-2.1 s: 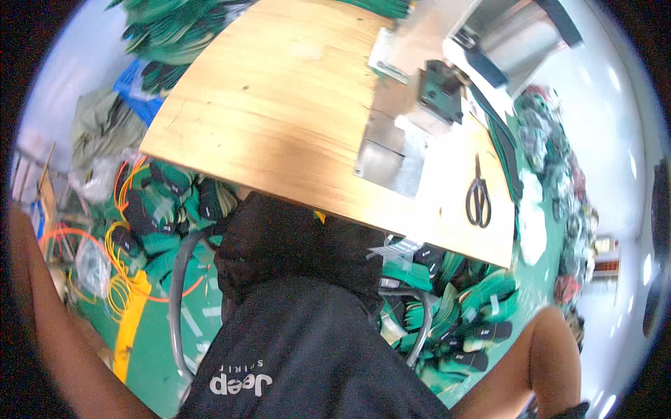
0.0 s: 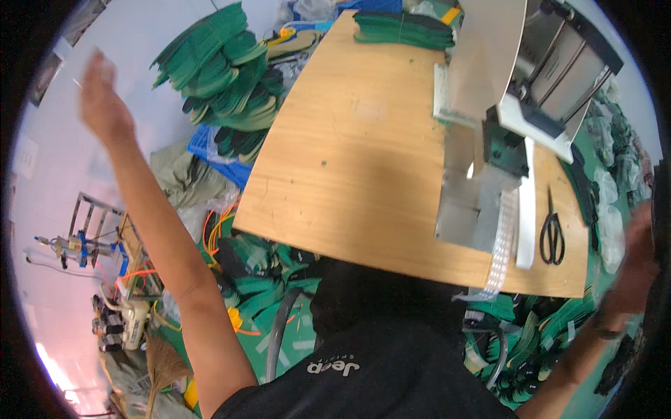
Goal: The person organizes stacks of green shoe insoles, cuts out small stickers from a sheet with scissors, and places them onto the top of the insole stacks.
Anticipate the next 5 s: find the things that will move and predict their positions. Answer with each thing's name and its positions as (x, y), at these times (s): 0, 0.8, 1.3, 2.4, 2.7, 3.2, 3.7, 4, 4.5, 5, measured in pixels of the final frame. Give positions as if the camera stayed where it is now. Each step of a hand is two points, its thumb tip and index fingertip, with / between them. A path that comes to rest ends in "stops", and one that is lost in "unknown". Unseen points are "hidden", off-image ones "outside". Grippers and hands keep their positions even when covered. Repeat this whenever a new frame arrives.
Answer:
stack of black-topped green insoles: (404, 22) (409, 20) (412, 46) (379, 171) (377, 186) (378, 180) (392, 177) (392, 181) (403, 149) (421, 217)
rubber-banded bundle of green and tan insoles: (403, 37) (408, 30) (413, 40) (334, 146) (355, 183) (354, 177) (353, 178) (362, 178) (348, 116) (329, 95)
left hand: (98, 79)/(98, 66) (376, 9)/outside (403, 43)/(398, 25) (324, 154)/(290, 97) (352, 189)/(328, 140) (367, 191)/(340, 136) (355, 190)/(346, 140) (366, 191)/(360, 145) (338, 112)/(343, 87) (390, 222)/(439, 183)
right hand: (645, 240)/(611, 224) (546, 269)/(540, 258) (543, 271)/(535, 262) (382, 221)/(405, 180) (367, 194)/(396, 150) (371, 221)/(400, 174) (389, 211)/(404, 166) (389, 203)/(408, 165) (405, 190)/(421, 171) (440, 250)/(456, 222)

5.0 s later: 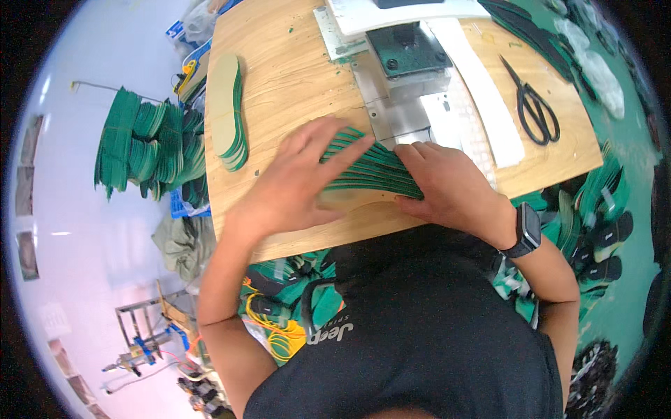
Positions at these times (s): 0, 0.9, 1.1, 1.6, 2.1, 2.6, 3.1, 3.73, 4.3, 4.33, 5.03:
stack of black-topped green insoles: (372, 168) (355, 174) (353, 188) (355, 197) (364, 176) (366, 176) (368, 176) (374, 173) stops
left hand: (333, 197)/(355, 133) (304, 202)/(298, 141) (296, 206)/(288, 142) (309, 214)/(283, 165) (315, 208)/(287, 166) (303, 212)/(278, 166) (295, 191)/(272, 151) (280, 177)/(275, 146) (312, 221)/(289, 153) (312, 220)/(289, 153) (311, 210)/(273, 137)
right hand: (403, 196)/(403, 158) (406, 202)/(365, 162) (417, 203)/(381, 164) (420, 190)/(404, 132) (437, 187)/(425, 127) (440, 188)/(429, 125) (441, 160)/(442, 126) (445, 197)/(463, 108) (455, 184)/(456, 119) (455, 184)/(455, 120) (452, 179)/(450, 124)

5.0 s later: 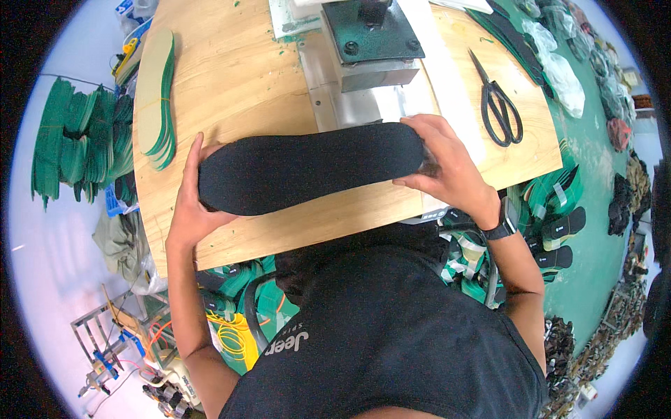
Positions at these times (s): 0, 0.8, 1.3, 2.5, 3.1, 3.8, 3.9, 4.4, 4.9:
stack of black-topped green insoles: (311, 166) (301, 111) (301, 109) (295, 105) (295, 105) (295, 105) (295, 105) (306, 103) (308, 102)
clear strip of white logo stickers: (421, 103) (421, 103) (421, 103) (410, 144) (386, 197) (331, 145) (334, 148) (378, 152) (387, 152)
left hand: (244, 213)/(201, 131) (235, 162)/(201, 86) (236, 158)/(203, 82) (374, 188)/(370, 199) (378, 230)/(381, 227) (254, 97)/(258, 93) (278, 108)/(283, 96) (299, 104)/(296, 69) (330, 121)/(311, 67)
right hand: (403, 179)/(406, 120) (385, 118)/(397, 70) (385, 117)/(394, 78) (415, 217)/(409, 207) (404, 225)/(403, 220) (336, 146)/(339, 167) (337, 136)/(335, 155) (380, 123)/(373, 136) (390, 108)/(385, 128)

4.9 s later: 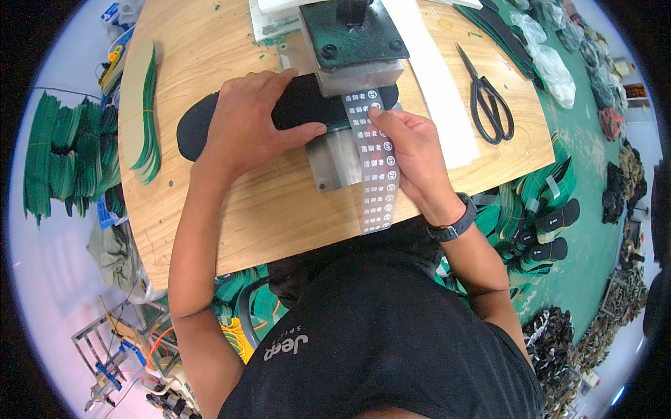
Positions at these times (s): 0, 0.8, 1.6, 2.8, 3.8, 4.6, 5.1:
clear strip of white logo stickers: (374, 155) (373, 154) (368, 153) (376, 152) (391, 153) (394, 152) (407, 152)
left hand: (314, 127)/(292, 72) (306, 129)/(292, 67) (294, 124)/(291, 90) (269, 78)/(265, 85) (308, 129)/(288, 90) (242, 89)/(248, 93) (243, 87)/(247, 96)
right hand: (375, 110)/(370, 131) (374, 103)/(371, 124) (375, 110)/(366, 126) (375, 103)/(372, 122) (396, 108)/(388, 123) (413, 103)/(400, 108) (428, 90)/(417, 96)

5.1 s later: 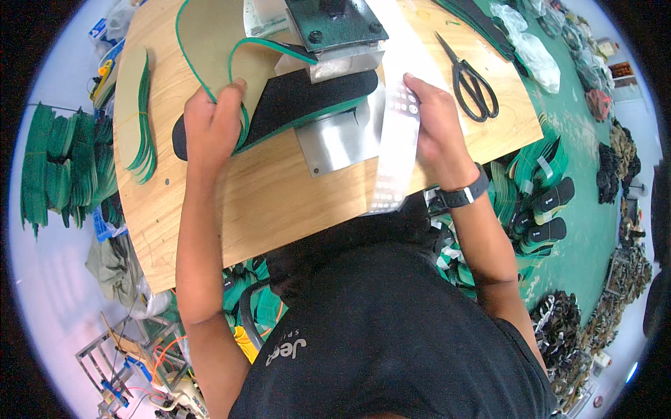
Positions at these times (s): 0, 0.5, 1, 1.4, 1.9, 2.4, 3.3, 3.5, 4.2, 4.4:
clear strip of white logo stickers: (396, 138) (393, 137) (371, 139) (367, 138) (367, 144) (390, 140) (365, 144) (364, 147) (365, 140) (365, 139)
left hand: (235, 81)/(239, 91) (236, 74)/(238, 97) (240, 75)/(243, 93) (244, 79)/(243, 97) (291, 106)/(276, 88) (266, 103)/(258, 100) (232, 94)/(236, 98) (252, 99)/(248, 96) (235, 90)/(235, 96) (234, 95)/(234, 99)
right hand: (411, 75)/(400, 81) (398, 75)/(387, 79) (365, 89)/(364, 106) (364, 89)/(362, 110) (364, 94)/(360, 115) (401, 82)/(391, 94) (359, 95)/(356, 112) (358, 95)/(356, 115) (365, 93)/(359, 109) (361, 99)/(358, 117)

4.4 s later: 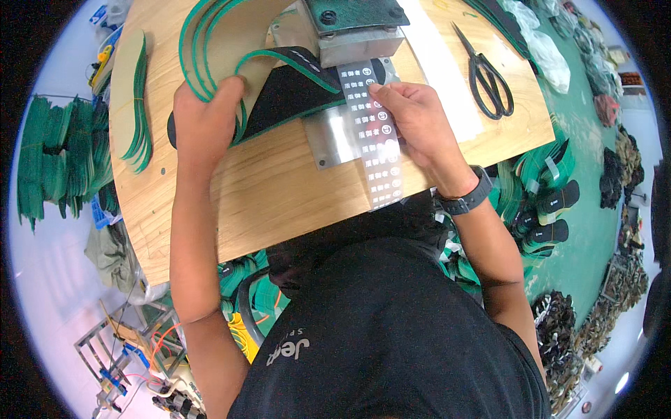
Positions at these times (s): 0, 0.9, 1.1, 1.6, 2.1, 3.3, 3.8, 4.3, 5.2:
stack of black-topped green insoles: (270, 92) (281, 91) (284, 90) (269, 93) (268, 97) (270, 94) (260, 96) (275, 91) (260, 95)
left hand: (234, 79)/(234, 83) (286, 93)/(267, 62) (296, 115)/(279, 70) (231, 77)/(230, 73) (237, 76)/(233, 74) (234, 80)/(228, 73) (230, 82)/(223, 78) (279, 110)/(258, 70) (223, 93)/(211, 80)

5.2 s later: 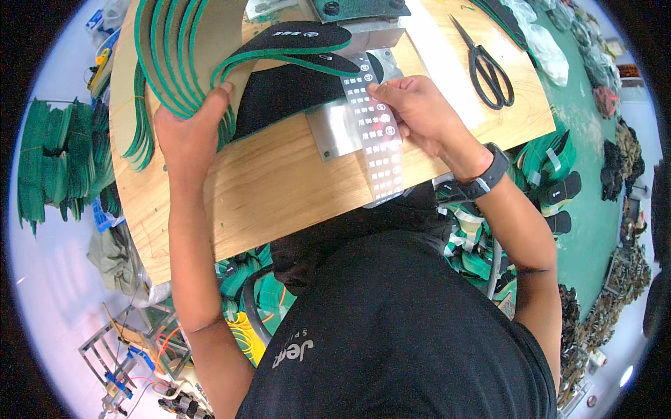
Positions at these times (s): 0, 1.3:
stack of black-topped green insoles: (262, 89) (276, 86)
clear strip of white logo stickers: (375, 126) (399, 126)
left hand: (225, 88)/(213, 76) (271, 105)/(246, 62)
right hand: (372, 88)/(369, 108) (408, 79)/(398, 94)

